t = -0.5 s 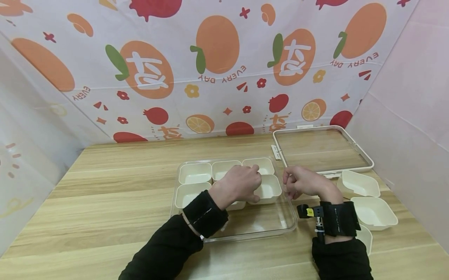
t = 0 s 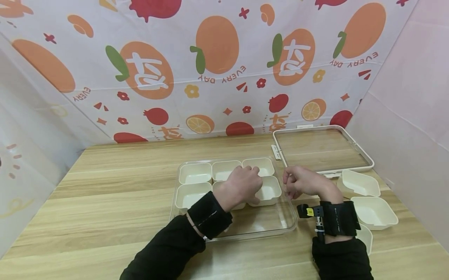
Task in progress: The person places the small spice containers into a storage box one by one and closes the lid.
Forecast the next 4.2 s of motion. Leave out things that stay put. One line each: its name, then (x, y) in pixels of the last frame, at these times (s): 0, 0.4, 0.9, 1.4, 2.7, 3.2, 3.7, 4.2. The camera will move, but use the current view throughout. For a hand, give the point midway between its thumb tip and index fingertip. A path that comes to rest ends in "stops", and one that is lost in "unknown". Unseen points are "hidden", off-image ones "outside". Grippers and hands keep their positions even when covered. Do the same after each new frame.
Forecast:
left hand: (242, 196) (243, 196) (241, 196) (241, 195) (171, 167) stops

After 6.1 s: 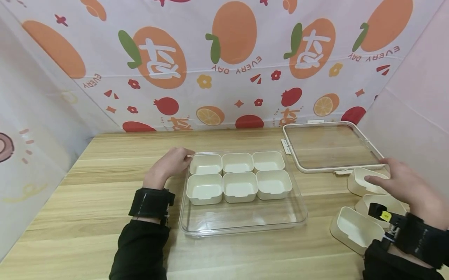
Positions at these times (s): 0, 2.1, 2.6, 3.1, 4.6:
small cream spice container: (366, 183) hidden hidden (359, 179) (337, 155)

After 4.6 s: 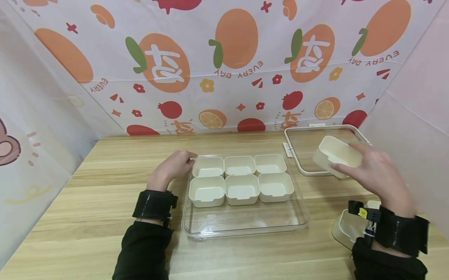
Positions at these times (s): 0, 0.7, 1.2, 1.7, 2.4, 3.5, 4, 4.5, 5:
small cream spice container: (338, 157) (322, 154) (301, 157) (272, 170) (247, 186) (221, 209) (219, 211) (214, 214) (208, 216)
right hand: (330, 155) (313, 154) (292, 159) (262, 171) (236, 187) (211, 210) (209, 211) (207, 216) (201, 217)

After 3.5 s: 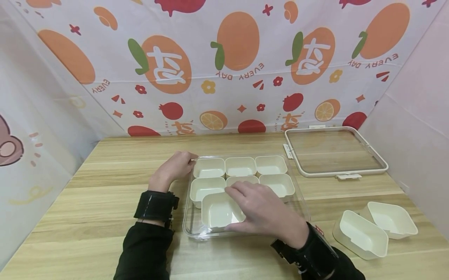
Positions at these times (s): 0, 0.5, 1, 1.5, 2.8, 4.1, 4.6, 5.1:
small cream spice container: (223, 210) (220, 212) (215, 215) (209, 217) stops
right hand: (212, 210) (211, 212) (209, 217) (203, 218) (201, 224) (198, 223) (232, 191) (268, 176)

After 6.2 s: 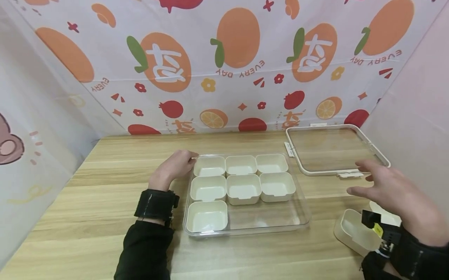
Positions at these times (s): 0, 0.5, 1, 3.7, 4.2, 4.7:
right hand: (345, 178) (345, 203) (341, 213) unknown

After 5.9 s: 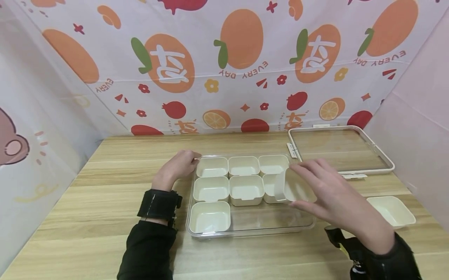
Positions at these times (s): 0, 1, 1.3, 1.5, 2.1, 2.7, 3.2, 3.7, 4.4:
small cream spice container: (297, 187) (267, 198) (263, 203) (259, 207) (251, 214) stops
right hand: (279, 186) (243, 198) (238, 205) (235, 209) (228, 217) stops

